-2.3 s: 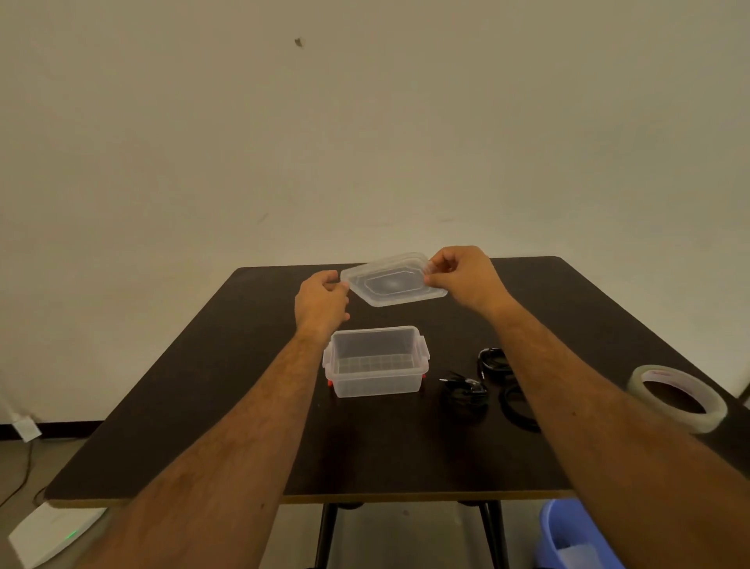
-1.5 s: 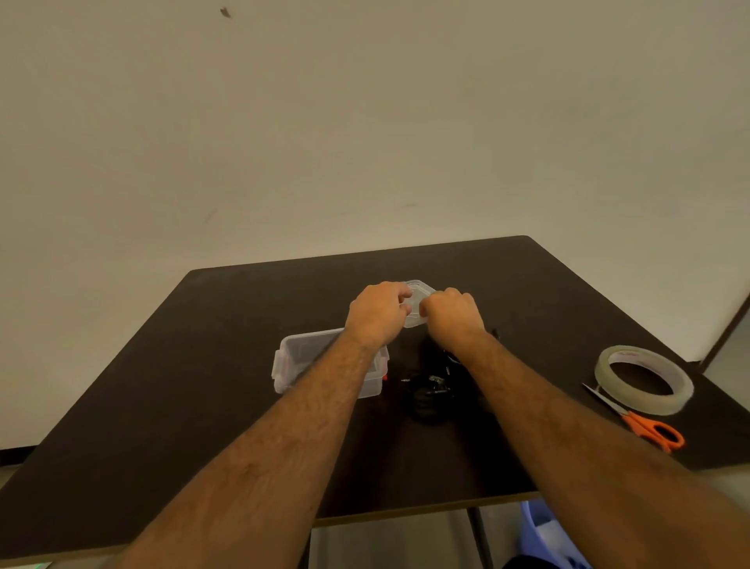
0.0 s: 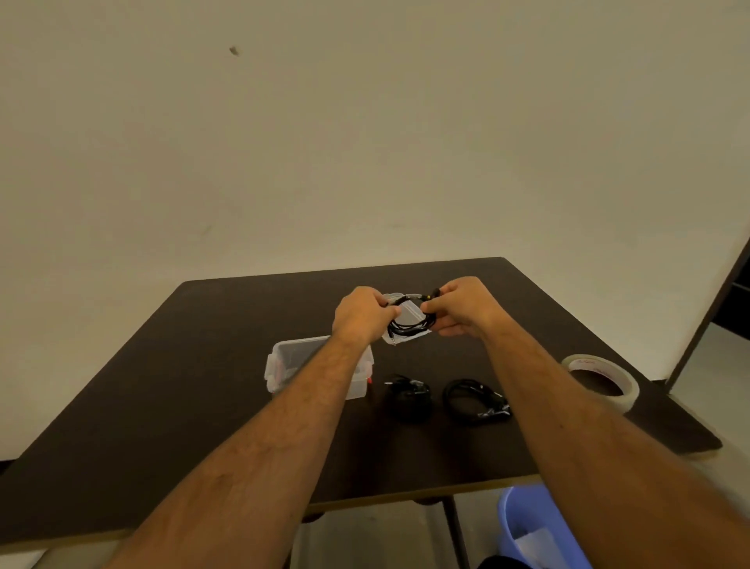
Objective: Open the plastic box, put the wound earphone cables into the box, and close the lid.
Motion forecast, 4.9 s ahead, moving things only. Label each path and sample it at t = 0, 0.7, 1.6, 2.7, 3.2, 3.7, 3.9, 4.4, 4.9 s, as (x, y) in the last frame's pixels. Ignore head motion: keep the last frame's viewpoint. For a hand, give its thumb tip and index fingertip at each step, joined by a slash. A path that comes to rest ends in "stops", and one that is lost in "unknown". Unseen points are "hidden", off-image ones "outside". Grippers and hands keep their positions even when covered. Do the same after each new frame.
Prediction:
thin coiled black earphone cable: (411, 314) (330, 359) hidden (336, 365) (336, 365) hidden hidden hidden hidden
large coiled black earphone cable: (475, 401) (475, 401) (475, 401) (484, 364) (336, 335) (296, 361) (298, 369) (311, 367) (338, 375)
left hand: (398, 305)/(392, 306) (317, 355)/(306, 351) (391, 336)/(386, 335) (454, 349)/(444, 359) (319, 327)/(316, 323) (288, 351)/(275, 356) (284, 354)/(275, 353) (301, 360)/(293, 354) (334, 342)/(331, 340)
right hand: (423, 310)/(430, 303) (350, 343)/(355, 330) (425, 345)/(429, 340) (484, 353)/(490, 358) (356, 327)/(364, 331) (316, 348)/(324, 350) (317, 352)/(323, 349) (328, 355)/(331, 347) (360, 318)/(361, 321)

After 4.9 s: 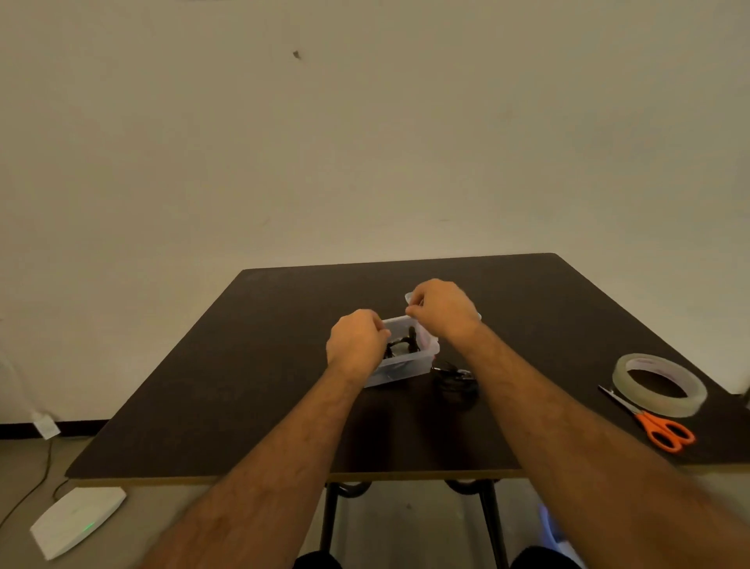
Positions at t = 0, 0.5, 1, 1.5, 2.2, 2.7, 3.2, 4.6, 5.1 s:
clear plastic lid: (438, 307) (438, 307) (438, 307) (438, 307) (438, 307) (442, 306) (460, 285) (385, 336) (398, 333)
small coiled black earphone cable: (455, 385) (461, 385) (462, 375) (407, 323) (403, 342) (400, 341) (400, 341) hidden hidden
left hand: (386, 328)/(382, 326) (443, 363)/(425, 380) (450, 378)/(439, 384) (394, 322)/(385, 320) (393, 323)/(378, 327) (392, 305)/(390, 307) (386, 301)/(385, 295) (354, 337)/(341, 347) (354, 336)/(353, 344)
right hand: (410, 306)/(411, 310) (468, 361)/(481, 369) (475, 366)/(478, 365) (421, 316)/(427, 316) (426, 313)/(428, 314) (441, 335)/(441, 329) (478, 276)/(475, 282) (424, 320)/(420, 333) (435, 327)/(435, 325)

